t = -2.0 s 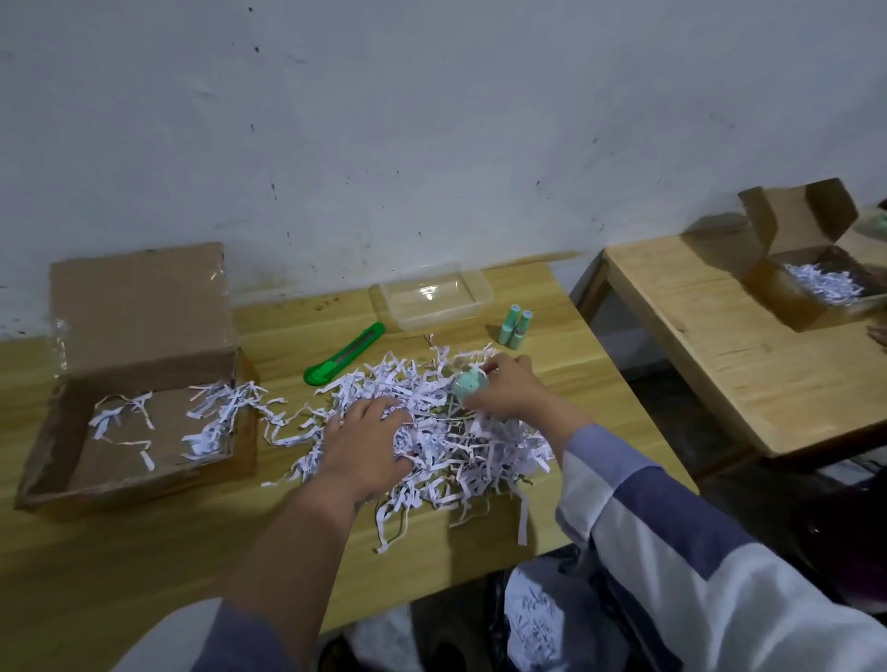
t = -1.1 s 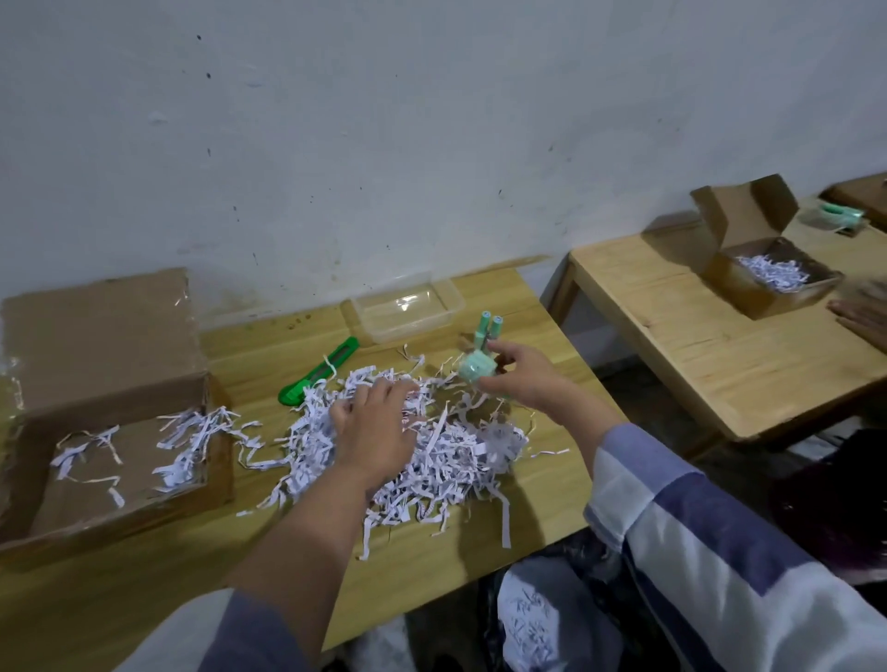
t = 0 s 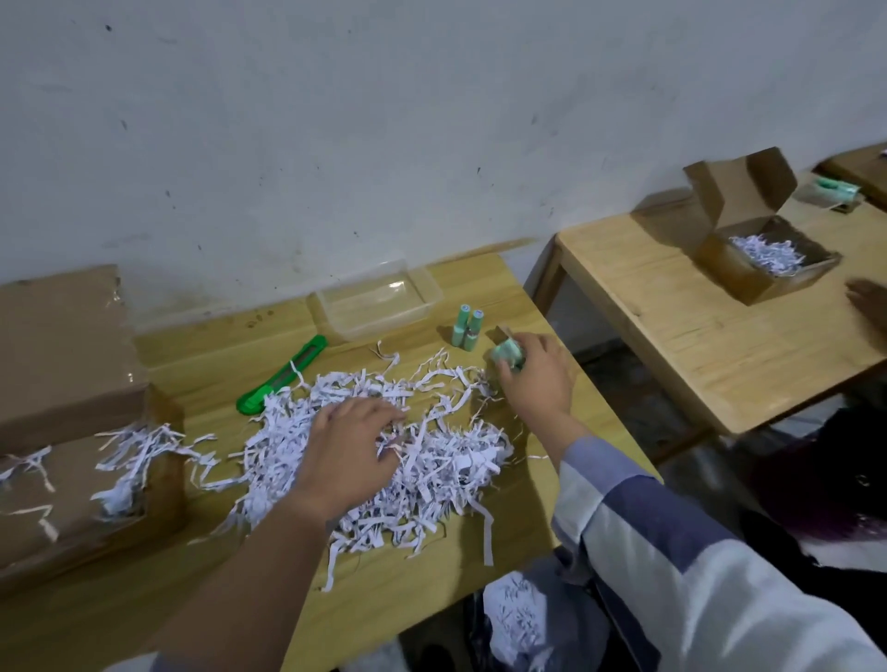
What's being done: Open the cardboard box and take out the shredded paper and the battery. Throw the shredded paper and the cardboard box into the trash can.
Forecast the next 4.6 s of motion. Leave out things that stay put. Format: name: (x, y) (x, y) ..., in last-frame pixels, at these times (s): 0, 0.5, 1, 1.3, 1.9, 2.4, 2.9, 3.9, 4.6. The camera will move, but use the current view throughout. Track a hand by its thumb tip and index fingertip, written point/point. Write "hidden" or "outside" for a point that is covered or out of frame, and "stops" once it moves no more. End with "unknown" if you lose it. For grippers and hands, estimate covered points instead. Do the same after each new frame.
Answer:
pile of white shredded paper: (391, 460) (369, 461) (360, 434) (373, 443) (556, 441) (587, 617) (523, 619) stops
small bunch of white paper scraps: hidden hidden hidden hidden (364, 469) (364, 469) (364, 469) (364, 469) (318, 442)
left hand: (398, 437)/(409, 401) (365, 526)/(328, 411) (370, 488)/(332, 394) (353, 474)/(342, 411) (571, 509)/(544, 441) (618, 632)/(574, 571) (582, 633)/(552, 600) (376, 560)/(352, 510) (272, 455)/(229, 422)
right hand: (500, 358)/(513, 337) (389, 496)/(414, 392) (376, 440)/(369, 380) (400, 448)/(380, 396) (592, 479)/(598, 442) (650, 619)/(661, 605) (600, 626)/(601, 619) (462, 546)/(474, 475) (313, 463)/(321, 392)

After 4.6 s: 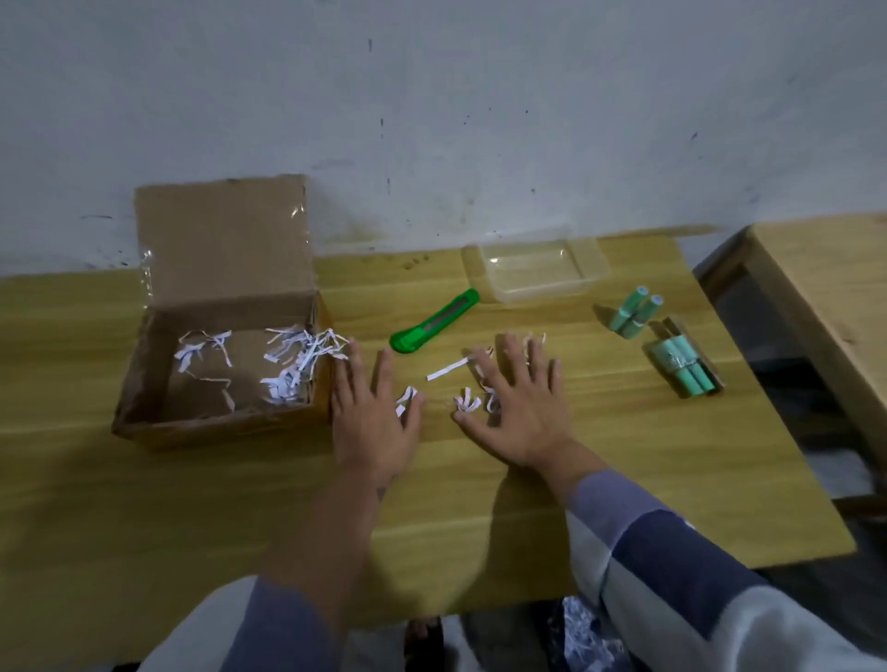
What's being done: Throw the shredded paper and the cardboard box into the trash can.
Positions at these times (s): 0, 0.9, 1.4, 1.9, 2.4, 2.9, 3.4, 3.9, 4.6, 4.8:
small bunch of white paper scraps: (450, 391) (640, 469) (587, 469) (652, 483) (645, 484) (630, 458) (803, 564) outside hidden hidden
left hand: (419, 392)/(383, 352) (654, 508)/(664, 461) (611, 501)/(571, 408) (684, 511)/(659, 436) (617, 467)/(609, 418) (601, 460)/(606, 415) (606, 466)/(602, 416) (610, 471)/(602, 419) (506, 481)/(517, 440) (356, 455)/(372, 414)
right hand: (458, 410)/(474, 344) (684, 492)/(675, 449) (622, 477)/(604, 424) (694, 491)/(666, 465) (619, 519)/(665, 441) (637, 473)/(636, 469) (809, 566)/(801, 568) (739, 637)/(744, 605) (684, 513)/(661, 489) (535, 460)/(516, 442)

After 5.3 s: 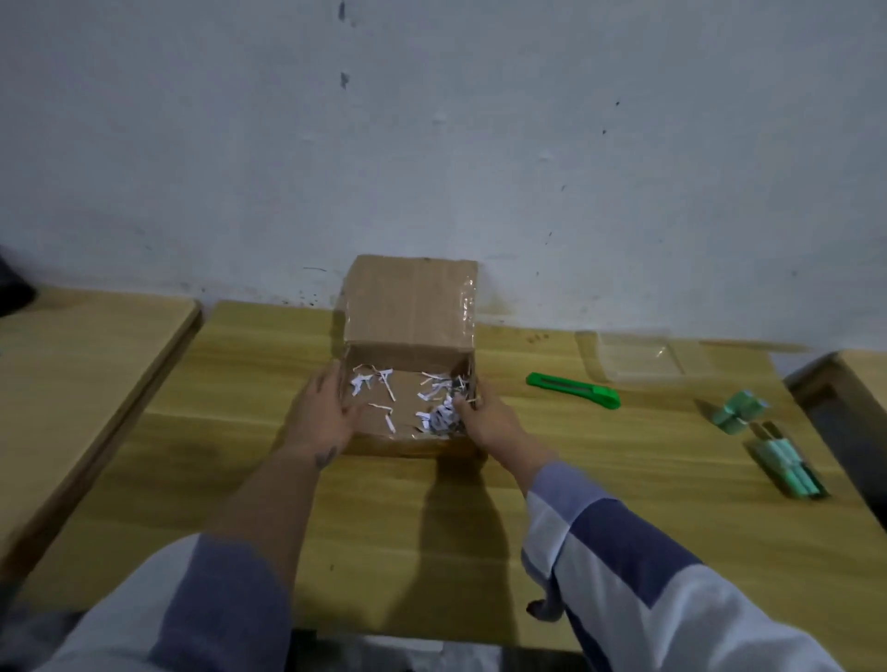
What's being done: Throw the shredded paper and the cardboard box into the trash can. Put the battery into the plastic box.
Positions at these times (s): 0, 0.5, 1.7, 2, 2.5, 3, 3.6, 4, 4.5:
open brown cardboard box: (407, 377) (423, 370) outside outside outside outside stops
left hand: (359, 399)/(341, 365) (364, 378)/(365, 361) outside outside outside outside (725, 644)/(705, 602) (515, 519)/(505, 478) (475, 503)/(464, 432)
right hand: (456, 396)/(478, 375) (477, 352)/(475, 343) outside outside outside outside outside/(865, 651) (612, 508)/(588, 485) (461, 443)/(458, 401)

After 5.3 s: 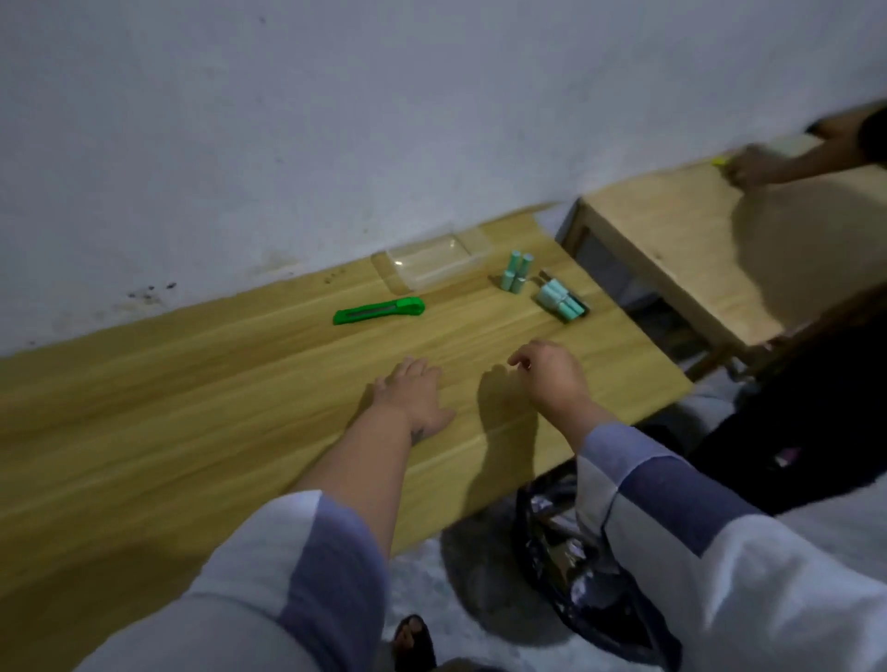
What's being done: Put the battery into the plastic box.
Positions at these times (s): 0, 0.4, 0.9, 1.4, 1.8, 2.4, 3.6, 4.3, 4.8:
green battery pack with cardboard backing: (561, 298) (561, 298) (561, 298) (575, 309) (562, 277) (520, 245) (440, 228) (444, 248) (444, 248)
small green battery pack: (516, 272) (516, 272) (516, 272) (516, 272) (516, 272) (527, 265) (435, 266) (435, 266) (446, 270)
left hand: (456, 406)/(437, 361) (572, 458)/(558, 389) (579, 461)/(564, 392) (485, 306)/(451, 266) (448, 267)/(393, 247) (450, 262)/(398, 245) (443, 274)/(390, 253) stops
right hand: (526, 362)/(511, 358) (718, 484)/(698, 465) (687, 435)/(665, 422) (570, 331)/(587, 298) (573, 274)/(562, 253) (512, 269)/(519, 216) (448, 233)/(435, 204) (446, 243)/(439, 240) (463, 253)/(455, 254)

